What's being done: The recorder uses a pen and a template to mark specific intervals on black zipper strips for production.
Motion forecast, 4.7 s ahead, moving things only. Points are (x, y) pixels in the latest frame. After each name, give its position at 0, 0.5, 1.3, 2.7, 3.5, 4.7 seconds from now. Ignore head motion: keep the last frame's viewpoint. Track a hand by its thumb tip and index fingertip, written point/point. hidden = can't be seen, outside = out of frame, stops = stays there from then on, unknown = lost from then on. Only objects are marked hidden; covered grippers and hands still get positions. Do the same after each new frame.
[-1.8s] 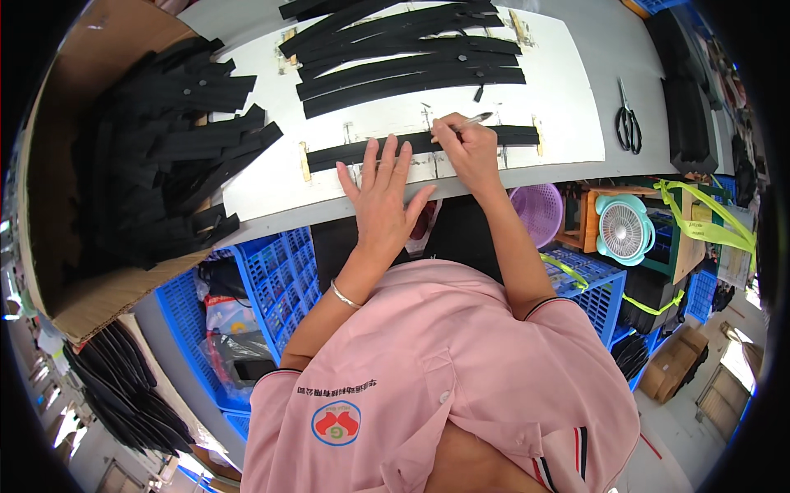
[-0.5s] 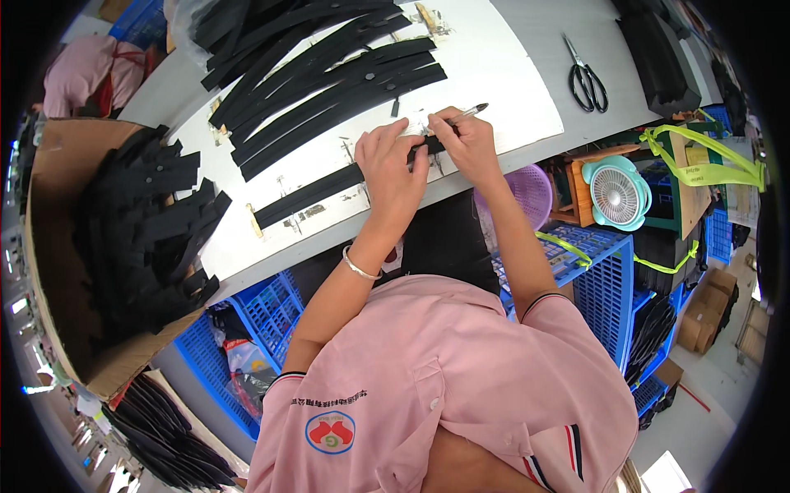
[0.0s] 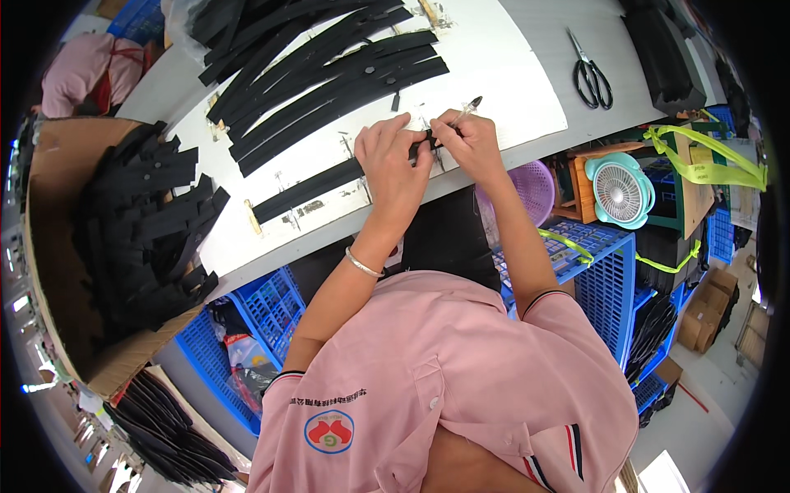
marking pen: (459, 116) (480, 122) (428, 82) (469, 175) (322, 163) (382, 144)
black zipper strip: (364, 168) (353, 169) (337, 81) stops
left hand: (423, 147)/(421, 139) (370, 160)/(362, 141) (198, 230)/(186, 226) (316, 220)/(293, 195) stops
right hand: (432, 124)/(433, 130) (441, 121)/(437, 121) (394, 81)/(419, 50) (449, 160)/(455, 135) (297, 182)/(299, 175) (345, 155)/(345, 159)

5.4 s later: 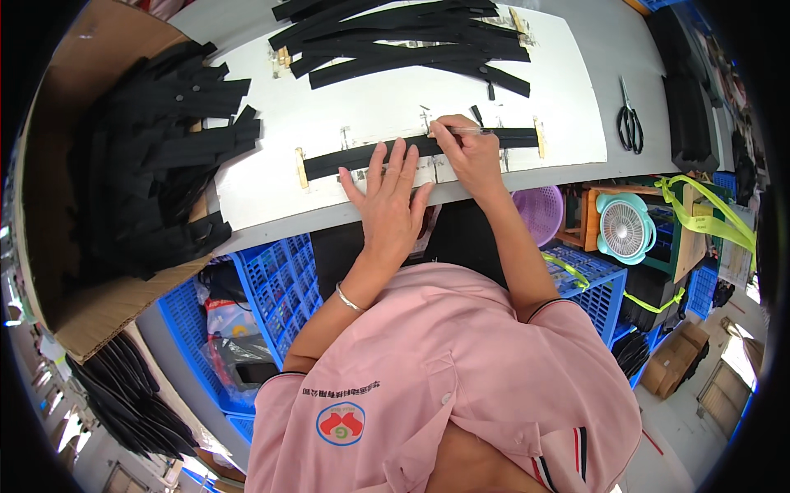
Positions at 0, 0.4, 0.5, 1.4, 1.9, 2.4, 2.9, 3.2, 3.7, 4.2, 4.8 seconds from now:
marking pen: (462, 131) (460, 136) (457, 135) (528, 131) (528, 133) (557, 144) (557, 137) (556, 135) (528, 168) (535, 176) (535, 127)
black zipper strip: (422, 144) (422, 144) (422, 144) (422, 144) (422, 144) (419, 143) (412, 72) stops
black zipper strip: hidden hidden hidden hidden hidden hidden (199, 147) (194, 147) (343, 135) (429, 146) (424, 144)
left hand: (428, 187)/(415, 150) (427, 186)/(414, 151) (426, 185)/(413, 151) (487, 147)/(488, 139) unknown
right hand: (434, 126)/(435, 128) (433, 137)/(435, 140) (434, 138)/(435, 142) (504, 124)/(498, 124) (504, 131)/(501, 135) (525, 134)/(518, 139) (529, 125)/(520, 124) (526, 123)/(518, 122) (509, 134)/(509, 119) (518, 161)/(528, 138) (511, 124)/(505, 124)

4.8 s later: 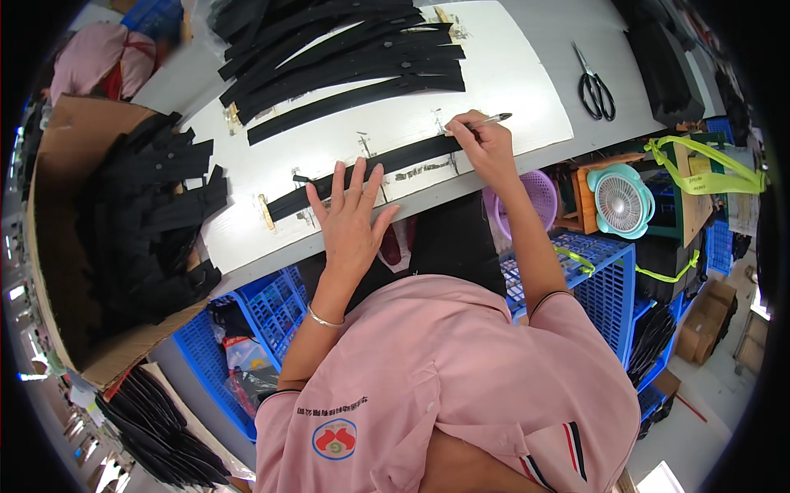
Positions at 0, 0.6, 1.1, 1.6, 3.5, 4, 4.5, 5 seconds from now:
marking pen: (481, 122) (482, 127) (477, 126) (399, 137) (330, 164) (329, 178) (391, 199) (406, 116)
black zipper strip: (374, 166) (374, 166) (374, 166) (374, 166) (374, 166) (374, 166) (371, 167) (369, 89)
right hand: (455, 125)/(451, 127) (453, 129)/(451, 131) (444, 136)/(442, 142) (374, 149)/(377, 146) (309, 179)/(312, 174) (310, 195)/(314, 192) (353, 184)/(344, 170) (387, 110)/(380, 87)

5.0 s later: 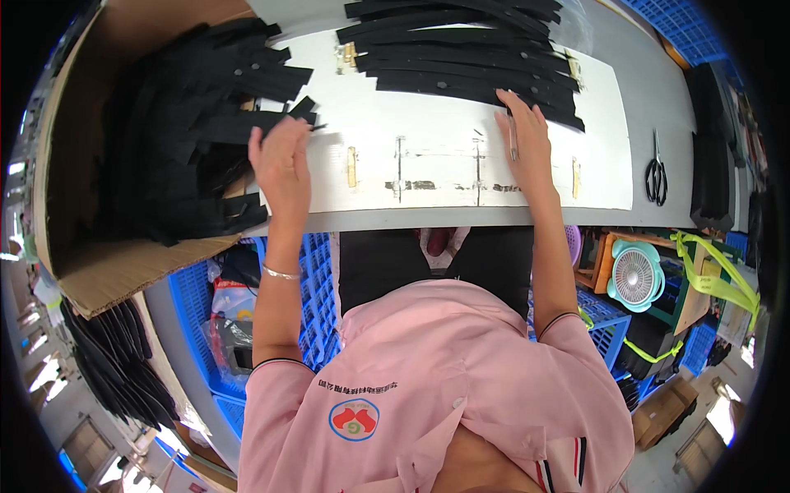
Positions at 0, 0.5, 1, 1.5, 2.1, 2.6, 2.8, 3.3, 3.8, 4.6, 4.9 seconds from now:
marking pen: (512, 133) (500, 212) (554, 224) (561, 221) (452, 154) (435, 154) (437, 157) (453, 165) (511, 158) (509, 165) (501, 165)
black zipper strip: (257, 127) (399, 172) (467, 163) stops
left hand: (304, 138)/(310, 130) (482, 158)/(490, 140) (445, 192)/(447, 164) (398, 199)/(378, 165) (411, 197)/(390, 165) (412, 197)/(391, 166) (411, 197)/(391, 165) (408, 198)/(388, 167) (404, 199)/(387, 166) (466, 175)/(466, 168) (466, 175)/(467, 167)
right hand: (497, 121)/(500, 97) (488, 193)/(502, 166) (545, 202)/(562, 182) (558, 197)/(564, 180) (419, 155)/(415, 149) (405, 156)/(406, 148) (409, 156)/(408, 153) (421, 168)/(418, 168) (484, 150)/(483, 154) (482, 158)/(481, 163) (478, 161)/(478, 168)

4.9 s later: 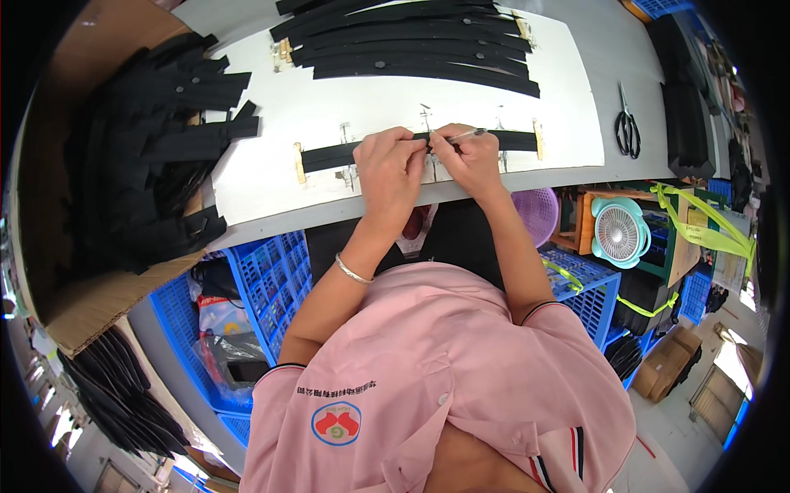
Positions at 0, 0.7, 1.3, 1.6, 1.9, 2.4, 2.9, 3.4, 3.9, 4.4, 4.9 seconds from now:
marking pen: (458, 137) (533, 135) (527, 136) (525, 132) (558, 147) (534, 143) (526, 142) (520, 189) (534, 181) (402, 127) (383, 134)
black zipper strip: (421, 143) (421, 143) (421, 143) (421, 143) (417, 133) (415, 87) (409, 83) (418, 82) stops
black zipper strip: hidden hidden hidden hidden (192, 141) (192, 141) (290, 121) (423, 142) stops
left hand: (422, 152)/(421, 144) (476, 147)/(477, 140) (485, 147)/(487, 139) (484, 149)/(486, 135) (477, 156)/(472, 129) (300, 137)/(306, 98) (375, 129)/(374, 122) (426, 170)/(417, 132) (364, 192)/(332, 157) (373, 188)/(338, 156) (376, 187)/(342, 156)
right hand: (432, 136)/(434, 144) (508, 124)/(501, 126) (503, 131)/(499, 135) (502, 134)/(497, 140) (532, 134)/(522, 135) (512, 121)/(508, 105) (513, 118)/(513, 100) (506, 161)/(513, 138) (525, 154)/(525, 136) (366, 135)/(363, 132) (355, 140)/(356, 133)

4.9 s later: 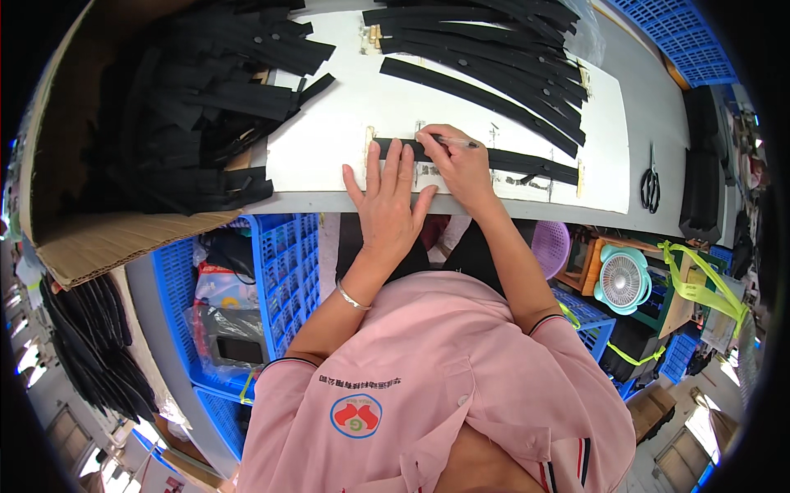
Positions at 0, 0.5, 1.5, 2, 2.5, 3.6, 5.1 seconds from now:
marking pen: (449, 141) (445, 147) (523, 155) (514, 156) (577, 172) (556, 168) (555, 196)
left hand: (431, 189)/(406, 151) (429, 188)/(406, 151) (478, 169)/(479, 158) (477, 168)/(477, 159) (476, 167)/(481, 159) (531, 170)/(533, 161) (495, 149)/(493, 137)
right hand: (423, 139)/(422, 133) (421, 152)/(421, 152) (498, 143)/(495, 147) (493, 157)/(492, 162) (558, 159)/(550, 160) (543, 162)/(538, 166) (545, 170)/(557, 155)

